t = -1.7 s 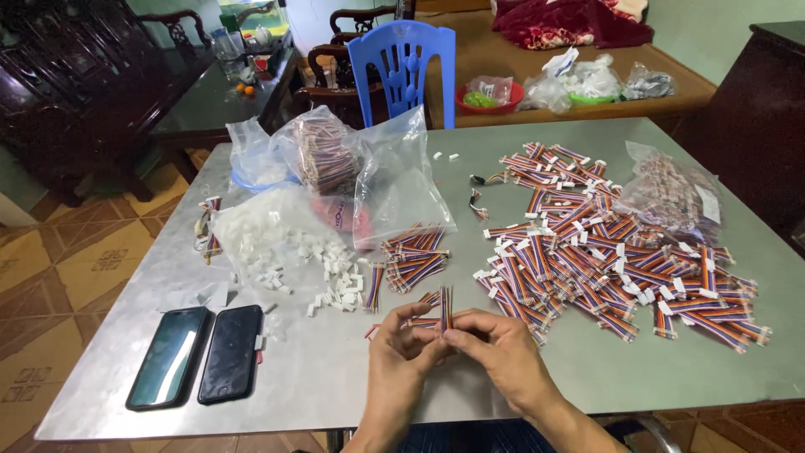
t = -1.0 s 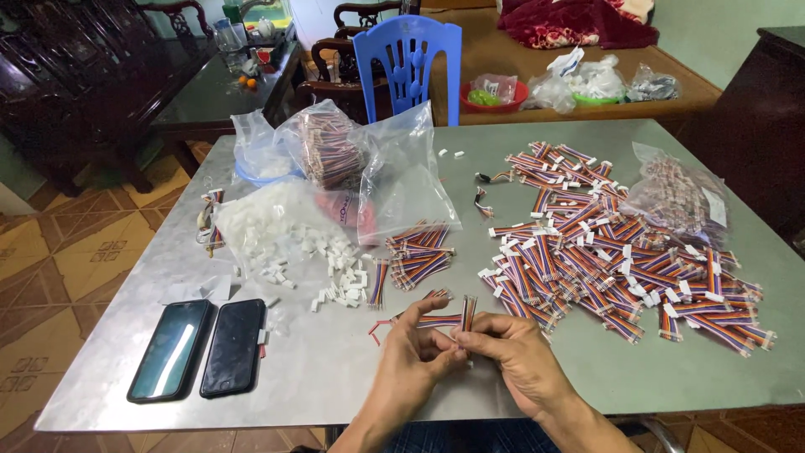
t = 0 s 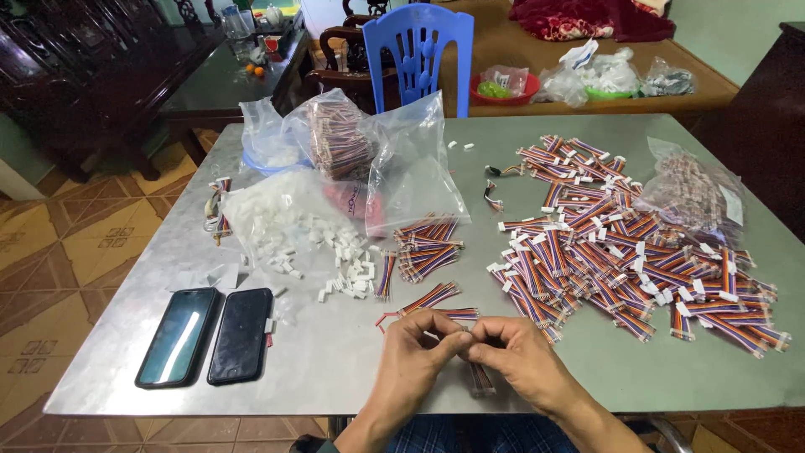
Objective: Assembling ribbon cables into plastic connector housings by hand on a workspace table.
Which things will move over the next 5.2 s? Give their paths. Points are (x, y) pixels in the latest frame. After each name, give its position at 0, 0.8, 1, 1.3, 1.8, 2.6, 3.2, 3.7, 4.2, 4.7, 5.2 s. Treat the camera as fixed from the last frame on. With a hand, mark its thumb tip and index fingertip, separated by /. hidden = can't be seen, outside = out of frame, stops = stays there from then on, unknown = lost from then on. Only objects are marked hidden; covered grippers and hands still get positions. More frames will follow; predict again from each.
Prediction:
multicolored ribbon cable: (478, 369) (473, 330) (497, 321) (473, 318) (476, 319) (474, 321) (479, 328) stops
white plastic connector housing: hidden hidden hidden hidden (446, 311) (461, 317) (467, 327) stops
left hand: (469, 335)/(461, 340) (461, 323)/(457, 326) (349, 290)/(329, 281) (320, 291)/(313, 292) (448, 313)/(450, 311) (458, 317)/(465, 309) (464, 325)/(474, 313) (462, 332)/(474, 316) stops
right hand: (465, 349)/(478, 362) (466, 331)/(460, 332) (488, 312)/(481, 315) (473, 324)/(473, 329) (476, 322)/(478, 333) (476, 328)/(472, 335) (479, 330)/(483, 347) (475, 335)/(480, 350) (472, 332)/(475, 344) (471, 332)/(478, 350) (473, 340)/(477, 347)

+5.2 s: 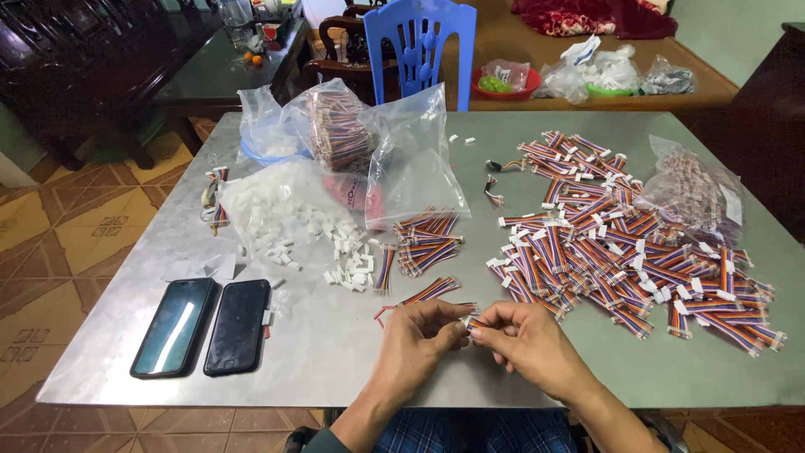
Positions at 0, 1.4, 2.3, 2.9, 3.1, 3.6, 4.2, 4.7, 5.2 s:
multicolored ribbon cable: (460, 307) (460, 307) (460, 307) (460, 307) (460, 307) (477, 302) (483, 296) (488, 307) (481, 342)
left hand: (460, 326)/(474, 312) (460, 318)/(457, 336) (453, 308)/(452, 333) (427, 302)/(427, 300) (420, 308)/(425, 299) (429, 312)/(435, 314) (470, 325)/(472, 332) (473, 334)/(471, 343) (461, 316)/(462, 315)
right hand: (472, 333)/(475, 341) (465, 326)/(464, 335) (459, 327)/(461, 333) (517, 279)/(518, 265) (502, 299)/(498, 282) (491, 300)/(483, 299) (466, 321)/(462, 320) (468, 320)/(469, 322) (463, 326)/(481, 349)

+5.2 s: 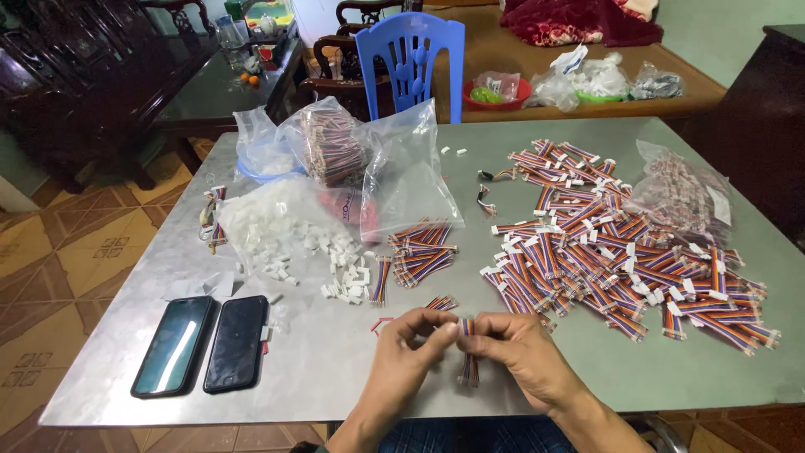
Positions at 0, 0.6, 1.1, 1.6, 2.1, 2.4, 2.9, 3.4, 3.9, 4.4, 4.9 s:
multicolored ribbon cable: (469, 354) (473, 371) (481, 363) (465, 326) (484, 326) (476, 321) (471, 321) (467, 326) stops
white plastic connector housing: hidden hidden hidden hidden hidden hidden (451, 315) (455, 320) (457, 321) (457, 324) (460, 329)
left hand: (455, 327)/(457, 326) (465, 336)/(461, 342) (466, 329)/(460, 335) (460, 327)/(452, 308) (356, 301)/(353, 300) (390, 307)/(397, 301) (445, 315)/(453, 301) (450, 317)/(462, 308) (453, 318)/(463, 311) stops
right hand: (458, 337)/(476, 360) (458, 354)/(477, 366) (459, 345)/(480, 364) (465, 330)/(463, 337) (476, 323)/(474, 332) (473, 321)/(472, 329) (472, 325)/(470, 333) (468, 329)/(463, 335) (470, 329)/(466, 338) (470, 329)/(469, 343) (470, 332)/(474, 348)

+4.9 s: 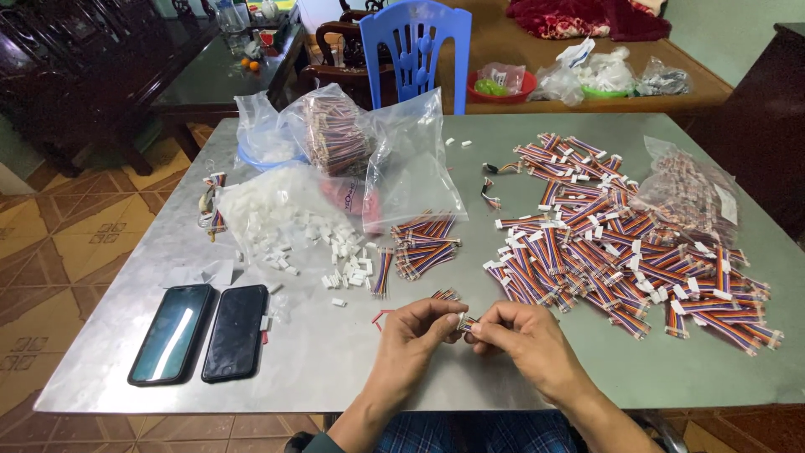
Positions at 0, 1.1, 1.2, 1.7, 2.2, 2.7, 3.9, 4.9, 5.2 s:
multicolored ribbon cable: (472, 325) (470, 329) (470, 330) (472, 329) (476, 328) (471, 330) (466, 331) (488, 312) hidden
white plastic connector housing: (462, 322) (462, 326) (461, 327) (464, 327) (466, 325) (462, 327) (462, 322) (469, 302) hidden
left hand: (457, 316)/(466, 308) (457, 326)/(464, 314) (457, 325)/(464, 315) (460, 325)/(468, 315) (461, 324)/(467, 316) (459, 323)/(465, 316) (462, 314)/(460, 333) (449, 311)/(440, 318) (410, 320)/(422, 316)
right hand: (472, 326)/(476, 342) (470, 330)/(472, 338) (469, 330)/(470, 339) (469, 333)/(472, 342) (466, 337)/(470, 344) (466, 333)/(465, 337) (467, 323)/(461, 331) (475, 315)/(474, 316) (501, 299)/(508, 277)

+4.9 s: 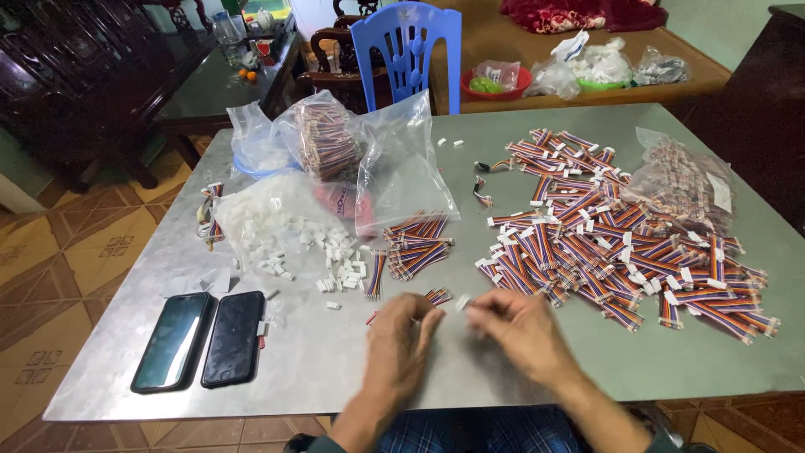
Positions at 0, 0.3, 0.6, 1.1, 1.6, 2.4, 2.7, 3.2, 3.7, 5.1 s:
multicolored ribbon cable: (436, 298) (436, 298) (458, 319) (436, 314) (467, 302) (475, 318) (460, 354) (448, 321) (484, 311) (460, 318)
white plastic connector housing: (333, 306) (333, 306) (333, 306) (333, 306) (333, 306) (333, 306) (333, 306) (333, 306) (326, 305) (448, 315)
left hand: (441, 312)/(432, 319) (403, 322)/(416, 317) (399, 319)/(410, 279) (407, 313)/(413, 285) (462, 321)/(459, 324) (468, 344)/(474, 347) (453, 325)/(451, 331) (441, 311)/(437, 323) (335, 311)/(336, 299) (445, 310)/(450, 303)
right hand: (468, 315)/(467, 316) (493, 297)/(500, 275) (453, 328)/(452, 317) (451, 324)/(444, 307) (460, 307)/(462, 318) (466, 313)/(478, 332) (447, 343)/(467, 354) (445, 326)/(443, 331) (476, 305)/(471, 311) (462, 321)/(457, 330)

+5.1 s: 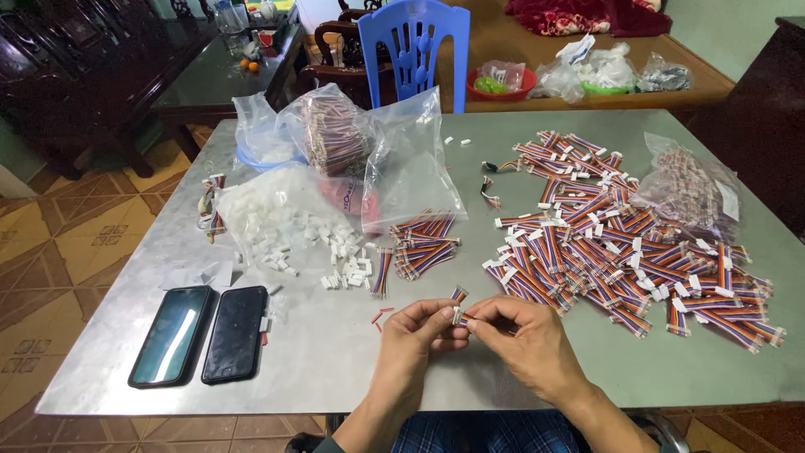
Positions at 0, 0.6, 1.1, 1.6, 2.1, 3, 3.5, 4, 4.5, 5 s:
left hand: (453, 311)/(458, 304) (459, 314)/(465, 309) (457, 326)/(464, 314) (454, 324)/(464, 313) (459, 320)/(461, 314) (460, 323)/(466, 314) (455, 312)/(464, 306) (456, 314)/(461, 327) (451, 311)/(452, 334) (453, 311)/(451, 331)
right hand: (471, 323)/(466, 332) (475, 324)/(478, 339) (475, 327)/(478, 337) (473, 328)/(474, 338) (472, 326)/(471, 344) (470, 327)/(474, 338) (467, 326)/(470, 336) (463, 324)/(462, 334) (457, 330)/(461, 337) (457, 332)/(462, 344)

